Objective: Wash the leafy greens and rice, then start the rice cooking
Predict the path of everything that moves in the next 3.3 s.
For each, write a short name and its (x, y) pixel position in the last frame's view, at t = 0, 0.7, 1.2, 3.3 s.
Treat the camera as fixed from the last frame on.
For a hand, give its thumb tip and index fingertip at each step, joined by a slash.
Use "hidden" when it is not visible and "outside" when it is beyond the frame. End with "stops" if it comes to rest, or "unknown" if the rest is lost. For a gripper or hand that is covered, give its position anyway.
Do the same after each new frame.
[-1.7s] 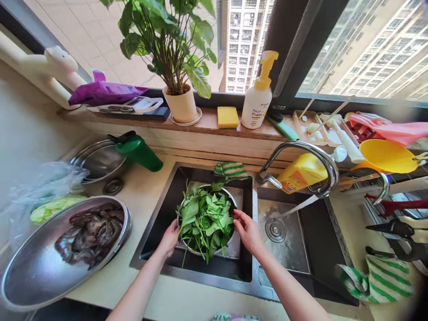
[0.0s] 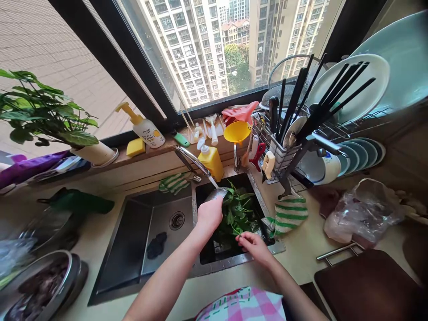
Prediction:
round steel colander bowl: (215, 198) (209, 209) (182, 214) (167, 243)
left hand: (214, 207)/(219, 203) (213, 223)/(215, 229) (166, 242)/(170, 252) (156, 257)/(154, 247)
right hand: (237, 237)/(237, 241) (238, 202)/(236, 202) (237, 217)/(233, 218) (167, 279)/(178, 266)

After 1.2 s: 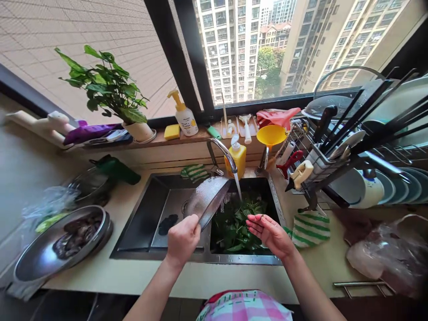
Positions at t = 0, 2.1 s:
round steel colander bowl: (206, 202) (180, 226)
left hand: (192, 222)/(195, 232) (173, 234)/(171, 225)
right hand: (261, 218)/(256, 218) (183, 256)/(193, 248)

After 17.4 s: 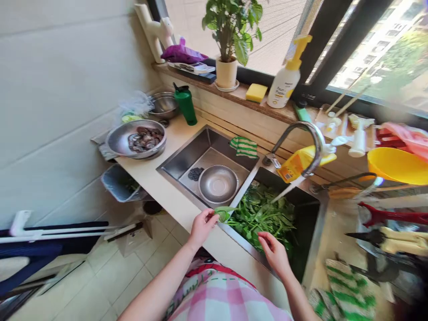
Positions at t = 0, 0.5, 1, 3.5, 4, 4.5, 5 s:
bunch of leafy greens: (262, 218) (262, 218) (262, 218) (273, 215) (258, 217) (260, 215) (273, 218)
single green leaf with stem: (224, 213) (115, 177) hidden hidden hidden hidden hidden
left hand: (220, 216)/(217, 216) (113, 181)/(106, 190) (150, 193)/(141, 191) unknown
right hand: (261, 239)/(259, 237) (254, 240)/(255, 239) (270, 224)/(271, 221) (301, 209)/(297, 202) (257, 215)/(262, 207) (267, 223)/(267, 210) (293, 226)/(295, 206)

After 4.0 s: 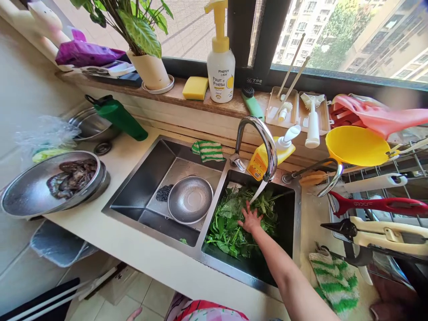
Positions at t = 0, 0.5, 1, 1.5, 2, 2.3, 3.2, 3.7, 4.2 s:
bunch of leafy greens: (239, 222) (240, 221) (250, 225) (245, 221) (243, 223) (245, 222) stops
right hand: (238, 220)/(242, 209) (249, 226)/(247, 211) (271, 227)/(268, 204) (247, 244)/(245, 219) (249, 210)/(252, 201) (246, 213)/(251, 202) (241, 226)/(240, 217) (252, 241)/(254, 237) (238, 245)/(240, 240)

